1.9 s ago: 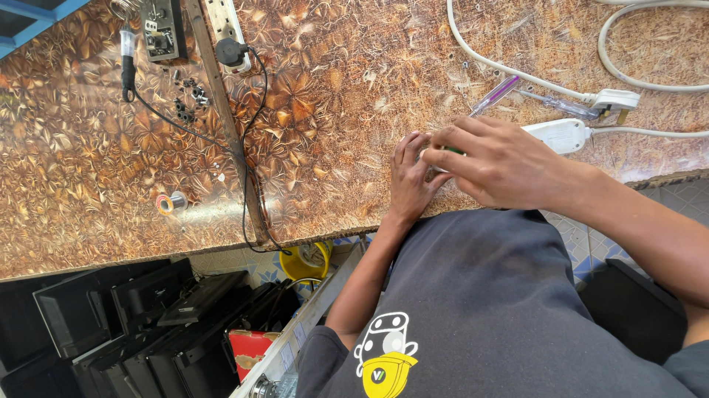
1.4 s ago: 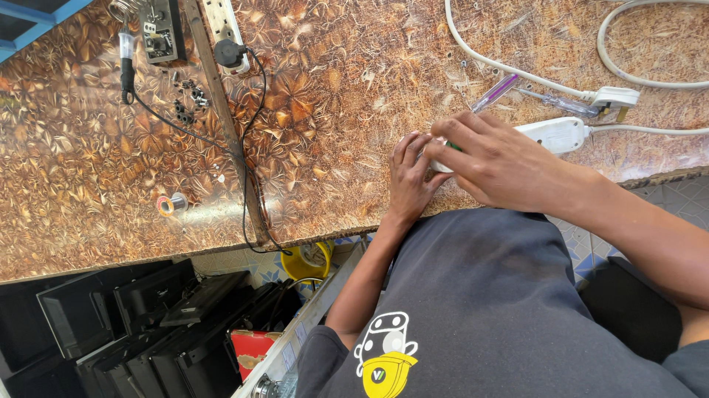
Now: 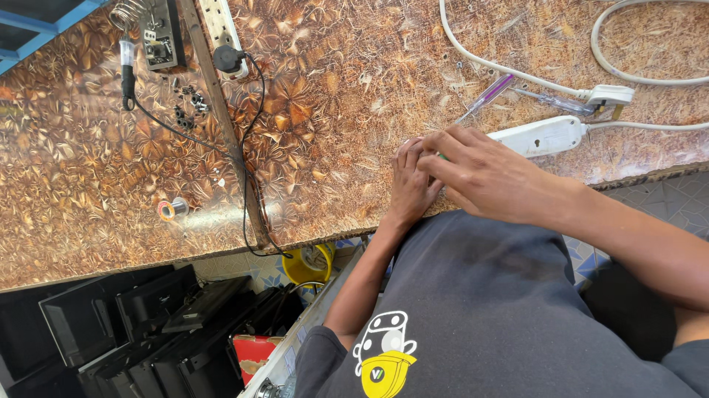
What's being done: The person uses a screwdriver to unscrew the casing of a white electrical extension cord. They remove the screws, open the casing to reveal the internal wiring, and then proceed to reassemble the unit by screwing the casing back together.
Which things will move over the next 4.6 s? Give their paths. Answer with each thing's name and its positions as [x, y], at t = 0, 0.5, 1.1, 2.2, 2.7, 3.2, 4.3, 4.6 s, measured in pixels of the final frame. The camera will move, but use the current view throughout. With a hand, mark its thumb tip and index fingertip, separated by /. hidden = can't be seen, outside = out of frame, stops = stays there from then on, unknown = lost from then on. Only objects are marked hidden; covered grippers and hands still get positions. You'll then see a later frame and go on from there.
right hand: [435, 180]/[429, 167] [446, 174]/[435, 165] [453, 170]/[445, 165] [451, 184]/[432, 177] [438, 182]/[429, 171] [443, 182]/[433, 172] [446, 175]/[433, 163] [447, 176]/[436, 160]

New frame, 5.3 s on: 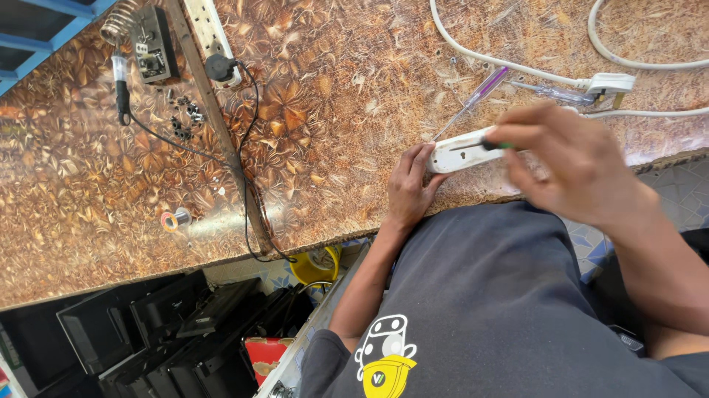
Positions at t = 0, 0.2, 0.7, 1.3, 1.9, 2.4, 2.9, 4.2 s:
green and black screwdriver: [487, 144] [610, 111] [661, 113] [673, 110] [662, 116] [644, 115] [631, 113] [652, 134]
left hand: [449, 173]/[430, 145] [446, 172]/[430, 145] [451, 169]/[427, 137] [553, 146]/[549, 93] [552, 154]/[550, 116] stops
right hand: [507, 150]/[496, 137] [638, 105]/[642, 82] [696, 112]/[700, 94] [700, 106]/[708, 88] [684, 108]/[691, 88] [650, 109]/[662, 88] [644, 121]/[633, 90] [675, 136]/[669, 108]

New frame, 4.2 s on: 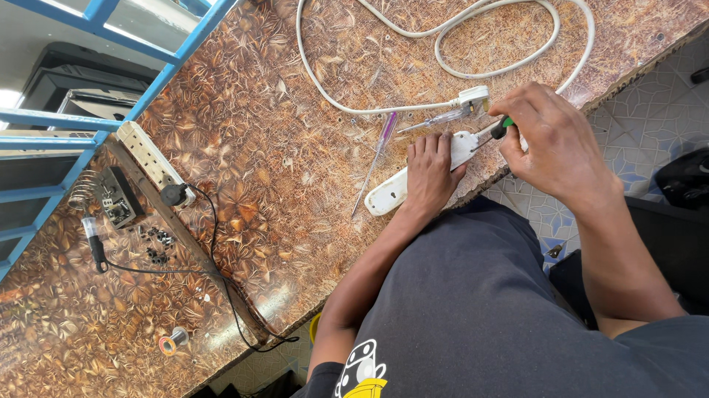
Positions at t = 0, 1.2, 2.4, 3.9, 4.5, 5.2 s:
white extension power strip: [419, 174] [420, 175] [419, 174] [418, 173] [421, 180] [411, 155]
green and black screwdriver: [497, 132] [494, 140] [491, 133] [509, 109] [451, 76] [443, 95]
left hand: [467, 163]/[447, 134] [466, 165]/[448, 134] [465, 165]/[446, 136] [465, 162]/[445, 130] [465, 157]/[440, 133] [386, 113]/[395, 106]
right hand: [514, 127]/[495, 111] [474, 144]/[480, 128] [491, 137]/[490, 112] [532, 99]/[531, 85] [472, 77]/[466, 65] [411, 174]/[424, 132]

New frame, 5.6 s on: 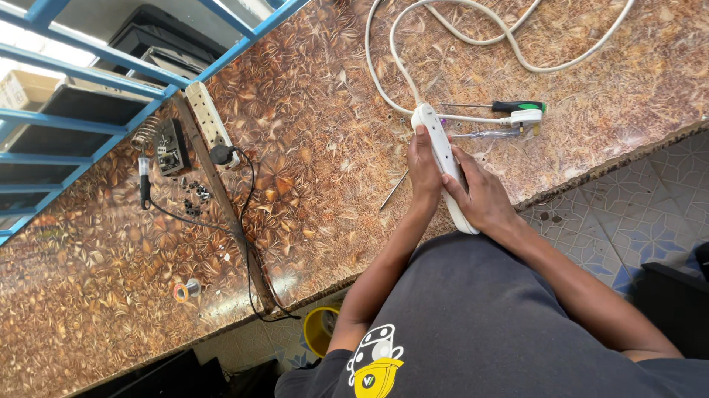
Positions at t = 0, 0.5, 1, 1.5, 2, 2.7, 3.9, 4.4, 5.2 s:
white extension power strip: [445, 168] [439, 163] [437, 166] [426, 163] [429, 165] [437, 177] [405, 164] [404, 189] [405, 194]
green and black screwdriver: [497, 106] [497, 106] [497, 106] [497, 106] [497, 106] [497, 106] [497, 106] [497, 106] [485, 92]
left hand: [418, 128]/[445, 134] [403, 127]/[430, 134] [403, 123]/[424, 133] [396, 119]/[413, 132] [406, 123]/[409, 127] [403, 125]/[453, 113] [360, 115]/[402, 106] [363, 133]/[399, 137] [378, 140]/[406, 143]
right hand: [442, 174]/[452, 144] [436, 170]/[444, 139] [433, 172]/[439, 143] [425, 168]/[430, 138] [434, 173]/[428, 142] [460, 179]/[439, 169] [451, 189]/[431, 179] [534, 107]/[542, 96] [488, 98]/[488, 89]

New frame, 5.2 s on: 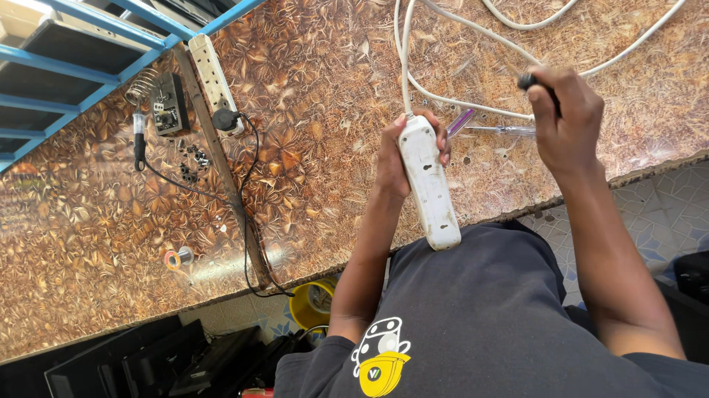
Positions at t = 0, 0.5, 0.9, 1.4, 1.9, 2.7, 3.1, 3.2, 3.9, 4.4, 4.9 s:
white extension power strip: [429, 182] [433, 182] [435, 184] [436, 183] [436, 185] [436, 185] [436, 184] [436, 184] [436, 182] [422, 179] [336, 143]
green and black screwdriver: [527, 81] [517, 138] [517, 143] [515, 142] [501, 144] [493, 141] [503, 135] [501, 136] [503, 135] [545, 91] [539, 95]
left hand: [407, 121]/[437, 127] [410, 114]/[442, 124] [413, 114]/[445, 127] [413, 113]/[446, 126] [414, 113]/[447, 126] [413, 114]/[445, 126] [413, 113]/[446, 126] [414, 113]/[446, 125] [413, 111]/[446, 124] [386, 120]/[433, 132] [385, 104]/[369, 104]
right hand: [531, 88]/[530, 78] [525, 156]/[542, 138] [535, 150]/[553, 144] [529, 149]/[549, 140] [506, 154]/[522, 138] [518, 154]/[508, 134] [504, 155]/[518, 121] [509, 147]/[528, 116] [527, 141]/[525, 129] [572, 93]/[585, 84] [560, 103]/[569, 93]

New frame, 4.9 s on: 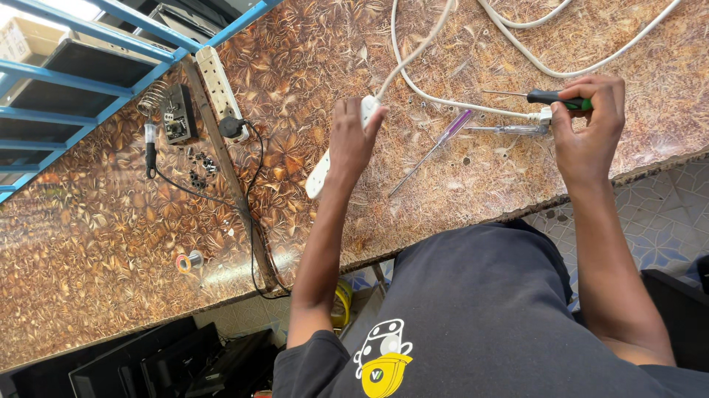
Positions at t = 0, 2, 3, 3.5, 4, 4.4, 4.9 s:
white extension power strip: [338, 149] [448, 168] [492, 157] [518, 156] [531, 163] [541, 165] [490, 156]
green and black screwdriver: [536, 96] [611, 150] [578, 93] stops
left hand: [385, 110]/[369, 109] [447, 170]/[444, 156] [440, 201]/[445, 191] [360, 206]/[356, 207] [402, 134]/[399, 133] [418, 102]/[412, 95] [500, 185]/[476, 143]
right hand: [559, 103]/[566, 93] [599, 100]/[607, 114] [475, 138]/[514, 83] [501, 131]/[543, 85] [516, 136]/[561, 90] [529, 136]/[581, 92] [488, 131]/[513, 92]

